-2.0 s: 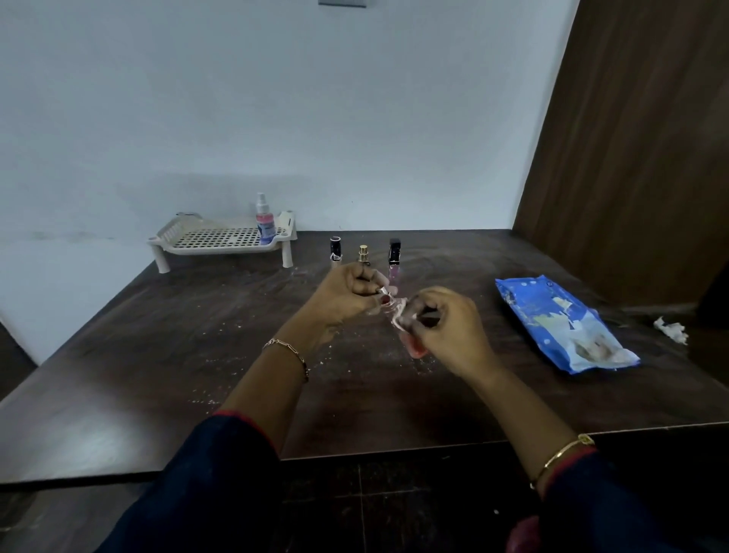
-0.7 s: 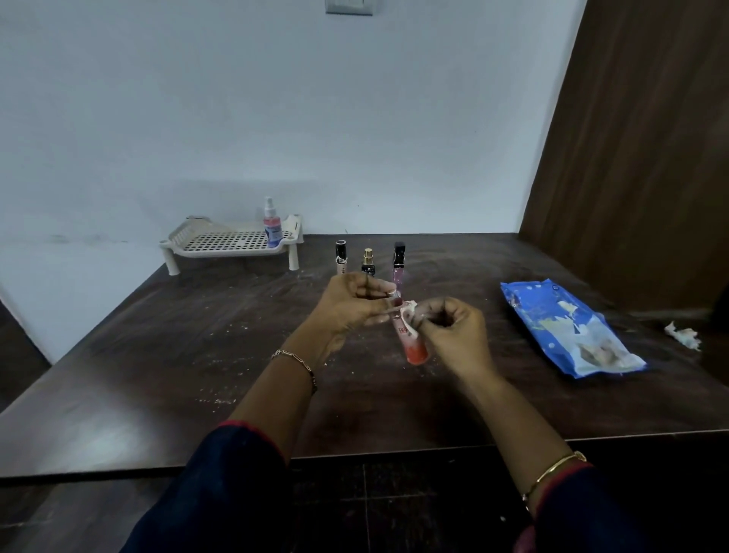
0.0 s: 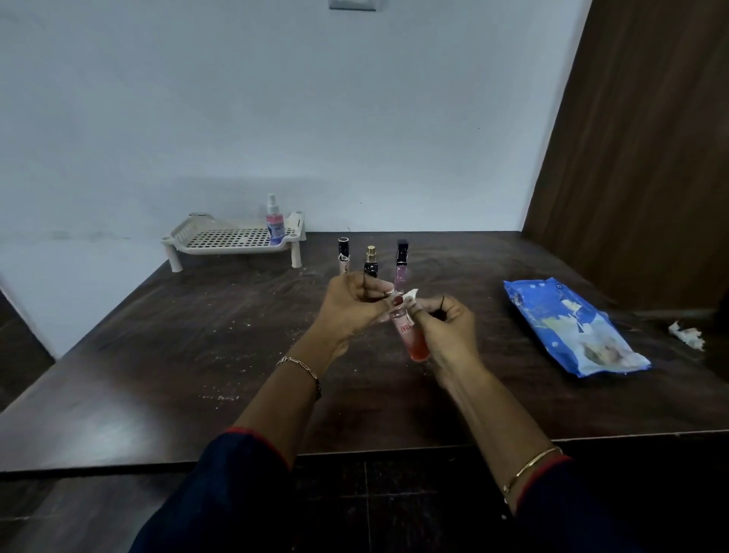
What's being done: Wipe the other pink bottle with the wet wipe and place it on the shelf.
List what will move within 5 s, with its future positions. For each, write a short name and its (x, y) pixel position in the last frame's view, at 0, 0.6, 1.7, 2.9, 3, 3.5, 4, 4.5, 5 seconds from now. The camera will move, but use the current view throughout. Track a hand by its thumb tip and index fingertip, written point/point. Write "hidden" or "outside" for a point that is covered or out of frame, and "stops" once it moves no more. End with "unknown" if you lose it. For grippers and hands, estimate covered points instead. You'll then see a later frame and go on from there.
peach-pink spray bottle: (408, 331) (433, 319) (425, 332) (407, 333) (406, 329) (407, 333) (399, 336) (394, 337) (395, 329)
white wet wipe: (410, 300) (390, 337) (436, 317) (410, 319) (414, 337) (412, 311) (411, 313) (405, 331) (401, 361)
left hand: (399, 302)/(393, 291) (442, 301)/(436, 291) (431, 303)/(432, 292) (399, 295)/(400, 284) (400, 294)/(400, 282) (408, 293)/(409, 281) (402, 296)/(402, 286) (391, 297)/(397, 287) (394, 301)/(387, 290)
right hand: (405, 301)/(414, 307) (403, 348)/(399, 349) (444, 322)/(444, 331) (413, 328)/(417, 328) (418, 345)/(420, 347) (424, 316)/(414, 304) (418, 313)/(410, 307) (410, 330)/(414, 335) (410, 351)/(409, 352)

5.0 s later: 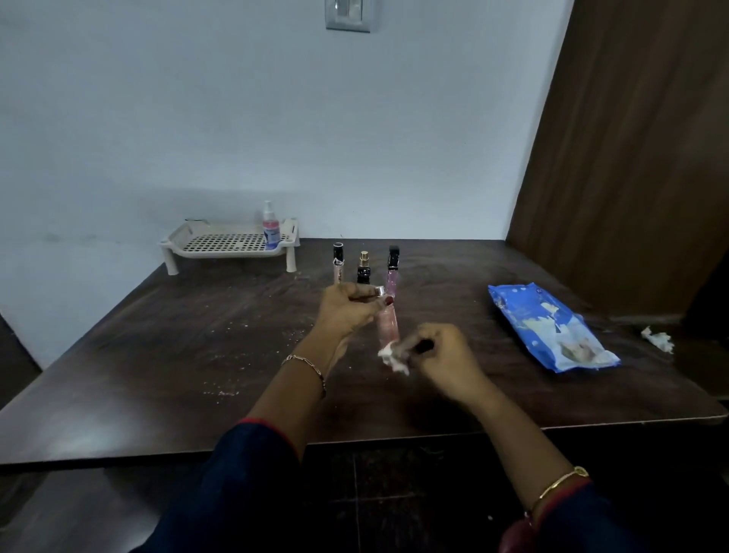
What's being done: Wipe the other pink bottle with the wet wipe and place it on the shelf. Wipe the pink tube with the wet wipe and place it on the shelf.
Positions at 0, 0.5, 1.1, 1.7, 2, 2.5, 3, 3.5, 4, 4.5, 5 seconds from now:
peach-pink spray bottle: (387, 327) (382, 325) (248, 235) (242, 222) (250, 230) stops
slim pink tube with black cap: (338, 267) (338, 267) (338, 267) (338, 267) (338, 267) (338, 267) (338, 267) (339, 273) (370, 302) (388, 320) (388, 321)
white wet wipe: (393, 357) (374, 298) (293, 298) (267, 274) (273, 277) (285, 281) (344, 307) (373, 317) (418, 307) (391, 281) (388, 285)
left hand: (387, 302)/(380, 292) (360, 299)/(365, 288) (228, 203)/(228, 202) (245, 199)/(239, 196) (255, 209)/(249, 206) (261, 200)/(226, 157) (335, 233)/(330, 234) (344, 245)/(336, 243) (378, 278)/(369, 262) (391, 292)/(384, 269) (387, 299)/(387, 272)
right hand: (402, 349)/(401, 348) (383, 302)/(373, 292) (297, 296)/(293, 286) (271, 272)/(267, 266) (278, 278)/(274, 271) (292, 281)/(287, 275) (349, 308)/(345, 302) (379, 317)/(376, 312) (425, 307)/(424, 295) (398, 281)/(386, 275) (398, 291)/(390, 284)

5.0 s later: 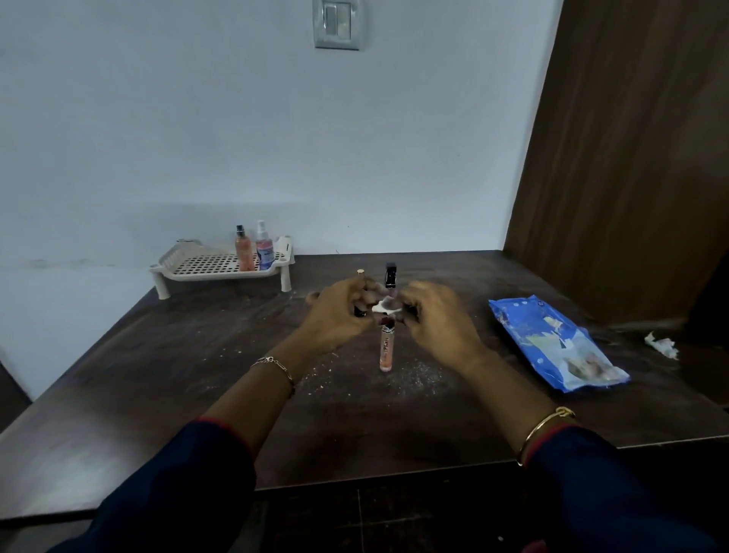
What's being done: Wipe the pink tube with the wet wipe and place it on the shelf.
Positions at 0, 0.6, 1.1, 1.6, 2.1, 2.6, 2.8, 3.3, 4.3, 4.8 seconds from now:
slim pink tube with black cap: (387, 343) (388, 342) (388, 338) (388, 338) (388, 339) (384, 342) (384, 343) (380, 343) (369, 342) (361, 328)
white wet wipe: (386, 307) (395, 308) (395, 339) (394, 336) (390, 348) (391, 323) (389, 329) (377, 333) (367, 345) (370, 321)
left hand: (385, 322)/(385, 293) (382, 312)/(387, 300) (371, 306)/(384, 302) (379, 302)/(388, 303) (397, 299)/(386, 304) (379, 302)/(383, 301) (377, 303)/(382, 301) (370, 300)/(375, 296) (383, 302)/(374, 299) (385, 280)/(382, 281)
right hand: (397, 312)/(388, 305) (396, 319)/(397, 316) (392, 342)/(398, 340) (385, 343)/(398, 344) (395, 353)/(398, 331) (393, 330)/(386, 317) (387, 338)/(383, 327) (381, 336)/(386, 327) (361, 351)/(381, 331) (362, 312)/(388, 298)

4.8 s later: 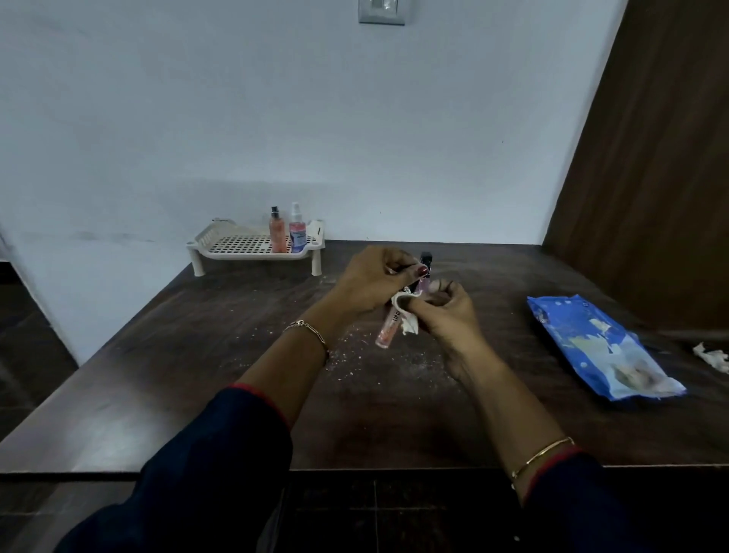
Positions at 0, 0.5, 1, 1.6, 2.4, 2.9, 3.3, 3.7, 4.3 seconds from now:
slim pink tube with black cap: (394, 317) (399, 304) (424, 304) (400, 304) (431, 304) (429, 312) (415, 317) (375, 301) (225, 228)
white wet wipe: (406, 311) (416, 339) (459, 310) (416, 297) (427, 305) (469, 292) (458, 309) (416, 296) (295, 272)
left hand: (425, 269)/(420, 271) (390, 249)/(382, 263) (380, 305)/(387, 284) (396, 313)/(398, 302) (389, 316)/(399, 321) (395, 320)/(400, 323) (377, 322)/(379, 321) (343, 310)/(340, 303) (217, 220)/(212, 211)
right hand: (398, 301)/(425, 288) (410, 336)/(421, 329) (457, 312)/(455, 313) (424, 314)/(421, 301) (443, 328)/(423, 299) (475, 318)/(470, 296) (452, 307)/(447, 296) (404, 296)/(407, 291) (287, 269)/(291, 273)

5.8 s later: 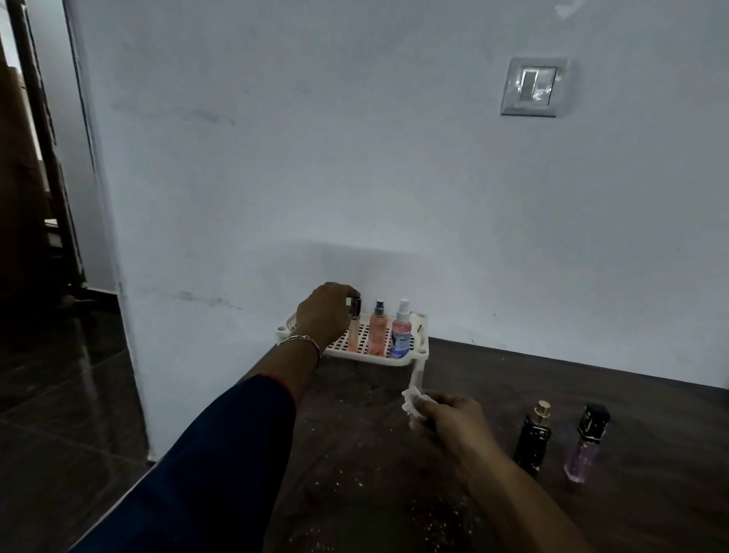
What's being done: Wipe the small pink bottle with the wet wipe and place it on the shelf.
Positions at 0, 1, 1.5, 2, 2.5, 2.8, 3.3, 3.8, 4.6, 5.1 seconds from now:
small purple-pink bottle with black cap: (585, 444) (585, 444) (585, 444) (594, 453) outside outside outside outside outside outside
white wet wipe: (415, 404) (527, 448) (678, 520) (685, 506) outside outside outside outside outside outside
left hand: (347, 307)/(359, 292) (440, 344)/(434, 304) (589, 416)/(601, 402) (623, 405)/(607, 403) (681, 485)/(671, 472) (715, 545)/(693, 528) (667, 539)/(669, 546) outside outside outside
right hand: (408, 396)/(406, 395) (523, 447)/(512, 433) (683, 522)/(666, 507) (693, 513)/(680, 498) outside/(718, 549) outside outside outside outside outside

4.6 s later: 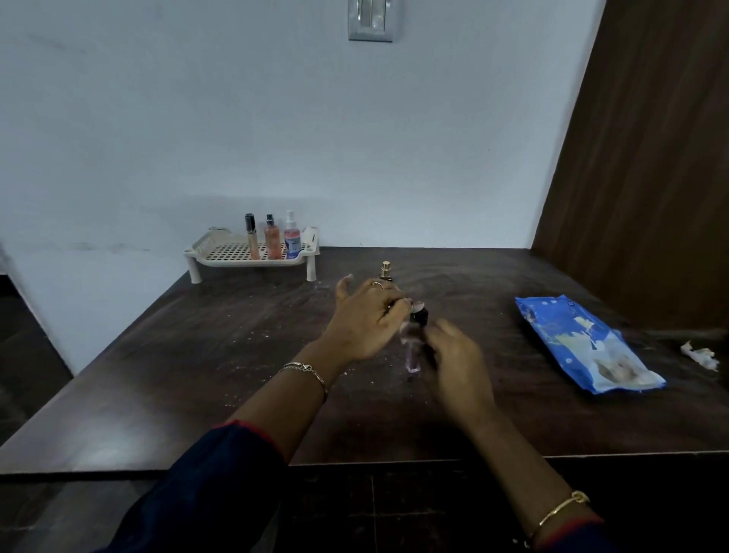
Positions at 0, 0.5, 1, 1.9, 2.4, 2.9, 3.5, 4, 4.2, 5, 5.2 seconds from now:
white wet wipe: (408, 335) (410, 357) (416, 348) (420, 340) (416, 336) (439, 326) (431, 316) (420, 374) (424, 364) (430, 311) (418, 334)
left hand: (405, 295)/(408, 312) (405, 294)/(404, 320) (416, 295)/(417, 311) (422, 308)/(414, 310) (424, 306)/(415, 313) (423, 302)/(416, 303) (408, 303)/(419, 299) (409, 306)/(417, 303) (413, 305)/(418, 304) (411, 305)/(419, 301) (408, 304)/(414, 300)
right hand: (414, 344)/(405, 336) (425, 360)/(426, 358) (429, 347)/(437, 351) (425, 345)/(428, 340) (423, 339)/(432, 337) (443, 340)/(450, 339) (432, 330)/(431, 315) (414, 370)/(423, 365) (422, 361)/(424, 359) (432, 316)/(435, 315) (417, 337)/(423, 338)

